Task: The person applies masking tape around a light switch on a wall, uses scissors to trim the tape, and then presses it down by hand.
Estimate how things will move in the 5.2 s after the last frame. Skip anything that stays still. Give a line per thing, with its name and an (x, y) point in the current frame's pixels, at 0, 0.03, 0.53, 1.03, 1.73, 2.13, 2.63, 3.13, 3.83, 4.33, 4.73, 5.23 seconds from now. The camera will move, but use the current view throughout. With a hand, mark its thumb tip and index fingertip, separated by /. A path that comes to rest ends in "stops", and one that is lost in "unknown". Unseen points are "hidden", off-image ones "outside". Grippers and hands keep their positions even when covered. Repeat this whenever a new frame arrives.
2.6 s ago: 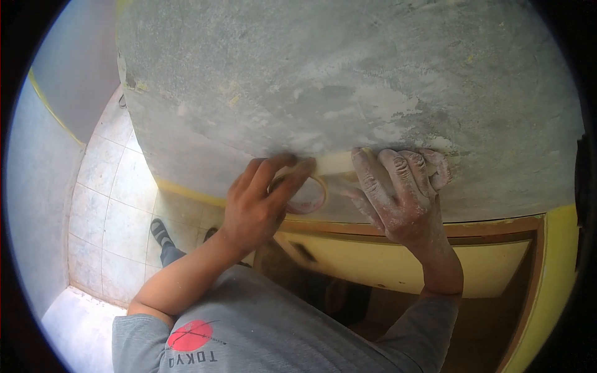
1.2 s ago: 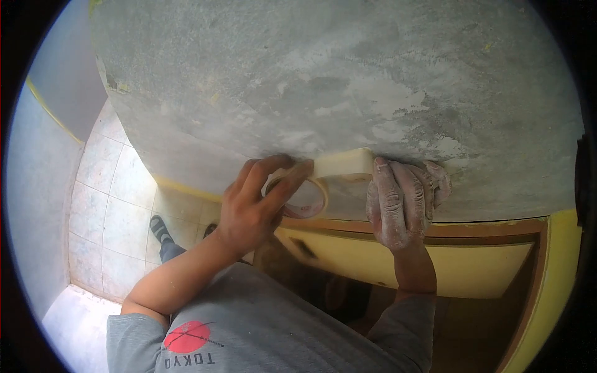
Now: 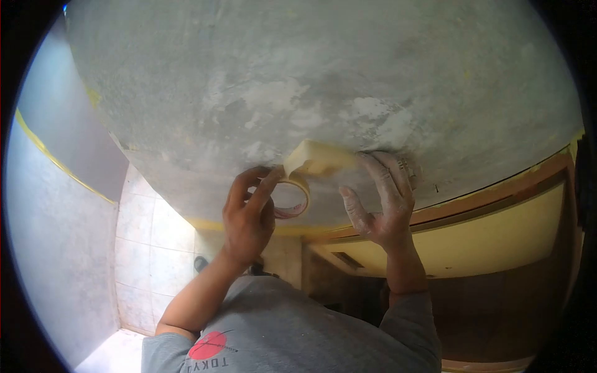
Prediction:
roll of masking tape: (288, 198) (286, 197) (304, 201) (292, 193) (284, 190) (290, 192) (316, 193) (334, 191) (355, 187) (358, 186) (360, 184) (365, 184)
left hand: (262, 197)/(280, 167) (261, 196)/(279, 167) (280, 190)/(292, 174) (273, 195)/(282, 174) (291, 212)/(284, 173) (293, 214)/(280, 169) (311, 216)/(291, 171) (314, 214)/(296, 169) (320, 216)/(301, 169) (319, 220)/(317, 184) (322, 219)/(325, 183) (318, 216)/(324, 182)
right hand: (348, 186)/(361, 152) (348, 185)/(362, 152) (355, 191)/(382, 160) (295, 206)/(321, 188) (289, 195)/(302, 184) (294, 196)/(312, 188) (324, 193)/(340, 189) (343, 193)/(356, 190) (363, 187)/(373, 189) (365, 186)/(377, 187) (369, 186)/(381, 186) (372, 186)/(385, 186)

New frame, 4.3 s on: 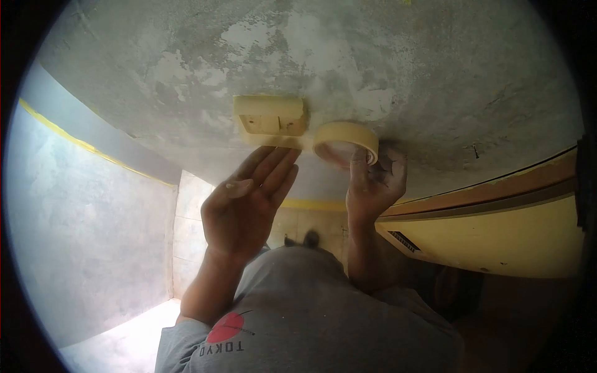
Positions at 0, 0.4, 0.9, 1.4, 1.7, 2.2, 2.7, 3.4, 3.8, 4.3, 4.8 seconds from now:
roll of masking tape: (346, 145) (347, 142) (349, 141) (347, 138) (346, 131) (352, 115) (354, 115) (369, 108) (363, 105) (360, 98) (349, 86)
left hand: (242, 178)/(274, 143) (246, 177)/(283, 141) (246, 175)/(286, 140) (235, 177)/(287, 135) (270, 195)/(243, 150) (300, 159)/(218, 107) (295, 140)/(213, 104) (300, 147)/(278, 105) (301, 151)/(279, 98) (312, 156)/(289, 100) (310, 103)/(293, 51)
right hand: (356, 145)/(374, 146) (359, 144)/(377, 144) (362, 143)/(380, 143) (361, 143)/(382, 137) (364, 133)/(382, 129) (375, 113)/(388, 110) (379, 108)/(395, 104) (397, 103)/(409, 99) (394, 102)/(407, 97) (391, 93)/(405, 90) (383, 77)/(398, 72)

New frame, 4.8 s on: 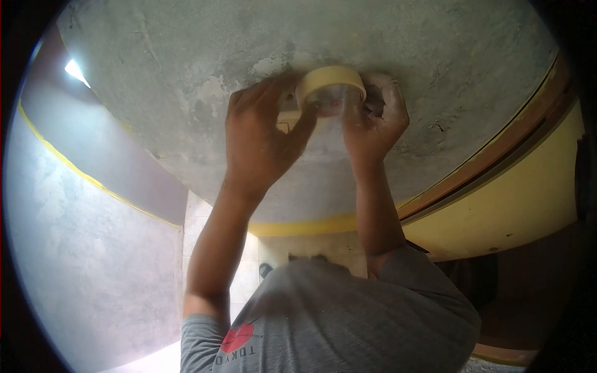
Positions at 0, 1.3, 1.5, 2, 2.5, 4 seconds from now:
roll of masking tape: (331, 91) (315, 59) (311, 58) (299, 55) (278, 59) (254, 80)
left hand: (310, 104)/(297, 73) (296, 35)/(304, 19) (293, 33)/(300, 17) (277, 29)/(282, 15) (253, 37)/(263, 18) (226, 66)/(236, 44)
right hand: (351, 83)/(360, 78) (298, 150)/(323, 125) (294, 151)/(319, 123) (289, 146)/(313, 109) (289, 148)/(308, 109) (297, 132)/(304, 105)

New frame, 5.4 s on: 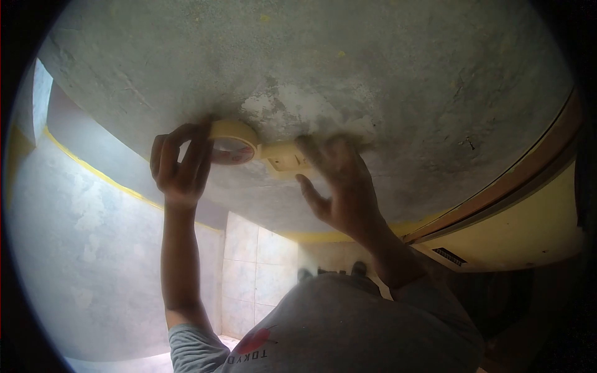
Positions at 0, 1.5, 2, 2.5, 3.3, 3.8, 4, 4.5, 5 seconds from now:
roll of masking tape: (230, 143) (226, 144) (214, 161) (223, 175) (233, 187) (238, 193) (238, 193) (236, 189) (240, 298)
left hand: (206, 132)/(206, 115) (203, 136)/(200, 120) (196, 154)/(201, 138) (220, 173)/(235, 163) (240, 153)/(237, 153) (246, 150)/(236, 158) (246, 153)/(234, 160) (239, 161)/(222, 159) (235, 282)/(229, 286)
right hand: (303, 178)/(300, 136) (269, 179)/(262, 148) (271, 172)/(262, 146) (275, 174)/(268, 147) (279, 170)/(261, 148) (279, 168)/(264, 146) (279, 166)/(264, 145) (281, 166)/(264, 145) (284, 164)/(267, 142)

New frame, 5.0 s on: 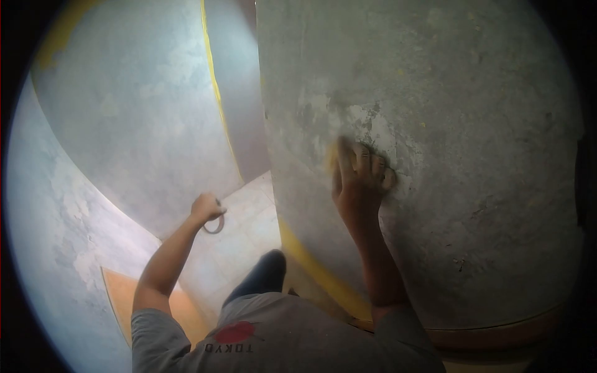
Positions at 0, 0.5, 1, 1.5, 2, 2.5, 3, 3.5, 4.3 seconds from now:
roll of masking tape: (214, 221) (205, 319) (192, 278) (183, 252) (185, 245) (187, 253) (202, 235) (187, 232) (219, 160)
left hand: (223, 209)/(216, 207) (201, 304)/(196, 305) (195, 266)/(188, 266) (194, 242)/(188, 239) (195, 235)/(190, 233) (199, 247)/(193, 246) (216, 226)/(210, 226) (193, 222)/(191, 223) (221, 160)/(225, 158)
right hand: (340, 162)/(344, 139) (343, 153)/(343, 141) (342, 161)/(335, 137) (340, 172)/(346, 157) (351, 175)/(356, 167) (358, 181)/(364, 179) (353, 206)/(361, 205) (209, 177)/(212, 165) (226, 156)/(230, 157)

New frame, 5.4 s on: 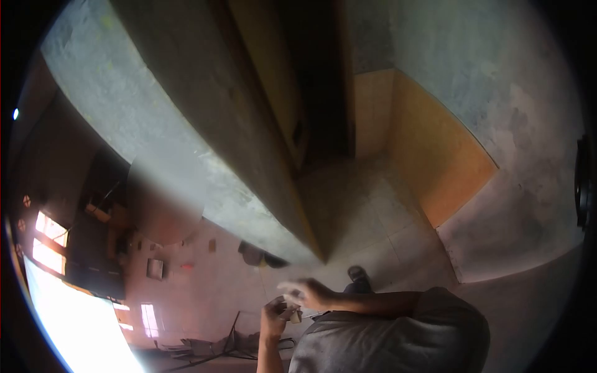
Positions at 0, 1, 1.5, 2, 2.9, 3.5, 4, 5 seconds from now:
roll of masking tape: (293, 311) (368, 229) (384, 190) (378, 245) (233, 340) (235, 334) (238, 291) (155, 223)
left hand: (295, 304)/(294, 298) (366, 217)/(364, 221) (388, 180)/(389, 181) (376, 234)/(379, 236) (222, 333)/(225, 331) (234, 330)/(237, 330) (238, 286)/(241, 288) (154, 222)/(156, 221)
right hand: (285, 295)/(279, 285) (414, 203)/(422, 176) (483, 222)/(499, 204) (397, 234)/(386, 205) (331, 282)/(329, 276) (258, 296)/(246, 289) (245, 259)/(242, 251) (156, 218)/(156, 221)

